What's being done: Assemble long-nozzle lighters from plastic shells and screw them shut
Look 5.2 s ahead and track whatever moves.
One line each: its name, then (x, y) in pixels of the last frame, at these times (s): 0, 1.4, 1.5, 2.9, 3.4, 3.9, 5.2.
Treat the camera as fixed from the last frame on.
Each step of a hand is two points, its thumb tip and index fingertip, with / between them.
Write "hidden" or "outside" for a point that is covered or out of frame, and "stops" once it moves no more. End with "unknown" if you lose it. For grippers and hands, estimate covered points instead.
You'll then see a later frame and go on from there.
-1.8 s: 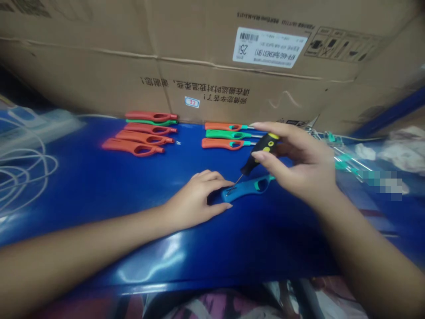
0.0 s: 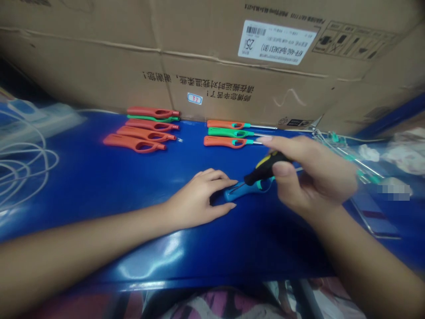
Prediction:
black and yellow screwdriver: (261, 170) (254, 158) (256, 163) (260, 163) (254, 162) (253, 160) (256, 160)
right hand: (261, 164)/(251, 140) (260, 162)/(246, 130) (253, 168)/(245, 139) (252, 166)/(249, 143) (256, 164)/(245, 138) (255, 162)/(245, 132) (262, 164)/(248, 132)

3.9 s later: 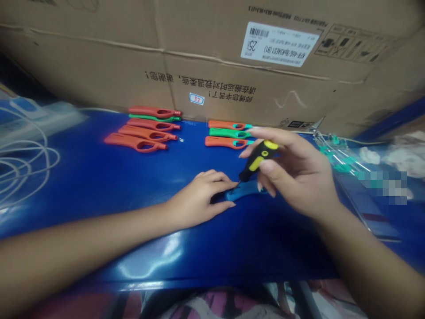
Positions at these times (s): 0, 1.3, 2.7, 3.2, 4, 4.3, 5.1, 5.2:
black and yellow screwdriver: (256, 160) (262, 160) (261, 167) (265, 168) (356, 121) (338, 133) (316, 149) (313, 149)
blue long-nozzle lighter: (249, 188) (250, 188) (250, 190) (251, 190) (249, 181) (251, 181) (238, 121) (237, 122)
left hand: (235, 204)/(241, 187) (236, 205)/(242, 188) (235, 204)/(240, 190) (234, 202)/(238, 194) (221, 193)/(227, 179) (228, 193)/(232, 178) (218, 125)/(220, 118) (221, 124)/(221, 117)
right hand: (258, 162)/(248, 132) (265, 164)/(252, 133) (263, 169)/(247, 143) (255, 168)/(245, 150) (323, 130)/(323, 118) (310, 158)/(303, 151) (312, 167)/(305, 154) (311, 166)/(303, 152)

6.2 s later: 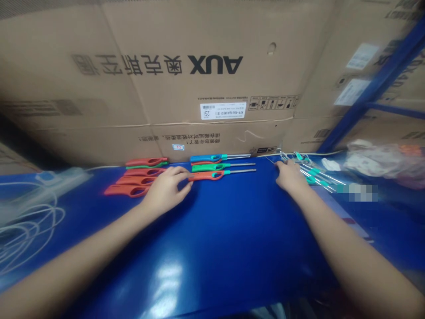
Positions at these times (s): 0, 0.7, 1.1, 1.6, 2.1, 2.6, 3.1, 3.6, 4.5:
red plastic shell half: (127, 190) (123, 195) (155, 217) (181, 219) (195, 206) (196, 205) (195, 206) (194, 204) (195, 201)
red plastic shell half: hidden hidden hidden (194, 224) (206, 215) (209, 232) (208, 228) (208, 225) (210, 218)
left hand: (192, 181)/(194, 180) (146, 197)/(151, 197) (191, 219)/(191, 215) (200, 230)/(204, 211) (196, 222)/(200, 207) (198, 220)/(201, 204) (191, 227)/(204, 215) (194, 226)/(202, 211) (195, 228)/(201, 214)
right hand: (280, 174)/(275, 165) (244, 190)/(237, 184) (228, 206)/(220, 201) (217, 229)/(212, 222) (227, 205)/(229, 206) (228, 221)/(240, 222) (225, 217)/(221, 215) (225, 213)/(219, 214) (226, 208)/(221, 207)

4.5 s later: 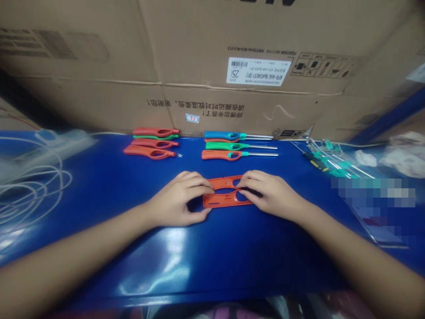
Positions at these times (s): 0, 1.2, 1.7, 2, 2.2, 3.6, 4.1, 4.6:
red plastic shell half: (222, 183) (223, 182) (224, 181) (223, 181) (222, 181) (218, 174) stops
red plastic shell half: (226, 200) (227, 203) (229, 198) (227, 198) (226, 198) (211, 195) stops
metal nozzle with green collar and wires: hidden hidden hidden hidden (334, 161) (262, 180) (259, 183) (254, 187)
left hand: (209, 209)/(217, 195) (213, 214)/(216, 195) (213, 206)/(215, 197) (211, 205)/(213, 197) (210, 206)/(212, 197) (204, 203)/(211, 188) (206, 199)/(212, 183) (208, 200)/(209, 195)
right hand: (244, 192)/(238, 190) (242, 191)/(236, 187) (331, 158)/(338, 154) unknown

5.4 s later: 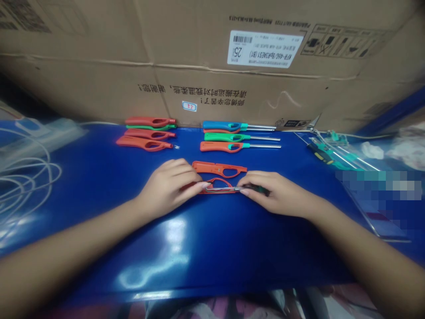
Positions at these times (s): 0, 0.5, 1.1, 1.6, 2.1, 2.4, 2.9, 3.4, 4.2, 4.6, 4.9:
metal nozzle with green collar and wires: (251, 188) (251, 188) (252, 187) (252, 187) (254, 182) (251, 189) (250, 193) (241, 193) (242, 192) stops
left hand: (207, 186)/(201, 186) (207, 186)/(208, 183) (203, 185)/(210, 181) (201, 187)/(208, 182) (200, 182)/(205, 176) (202, 183)/(207, 181) (204, 186)/(208, 183) (205, 186)/(210, 183) (207, 187)/(214, 183) (208, 193)/(217, 181) (209, 192)/(219, 179)
right hand: (243, 193)/(238, 193) (243, 191)/(240, 192) (244, 190)/(238, 189) (244, 190)/(238, 188) (250, 186)/(244, 182) (244, 193)/(237, 190) (242, 195)/(235, 193) (241, 194)/(239, 195) (243, 194)/(243, 194) (247, 191)/(247, 193) (248, 191)/(248, 194)

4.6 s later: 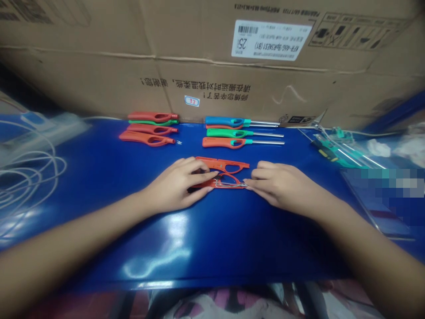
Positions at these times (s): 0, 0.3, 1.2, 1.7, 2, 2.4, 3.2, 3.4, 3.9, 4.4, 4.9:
metal nozzle with green collar and wires: (247, 186) (247, 186) (247, 187) (247, 187) (253, 185) (254, 185) (256, 184) stops
right hand: (249, 187)/(250, 189) (250, 187)/(250, 189) (250, 188)/(249, 190) (250, 189)/(248, 189) (247, 186)/(250, 189) (244, 185)/(250, 189) (244, 186)/(250, 188) (245, 186)/(250, 189) (243, 183)/(239, 177) (233, 195)/(228, 188) (231, 201)/(226, 190)

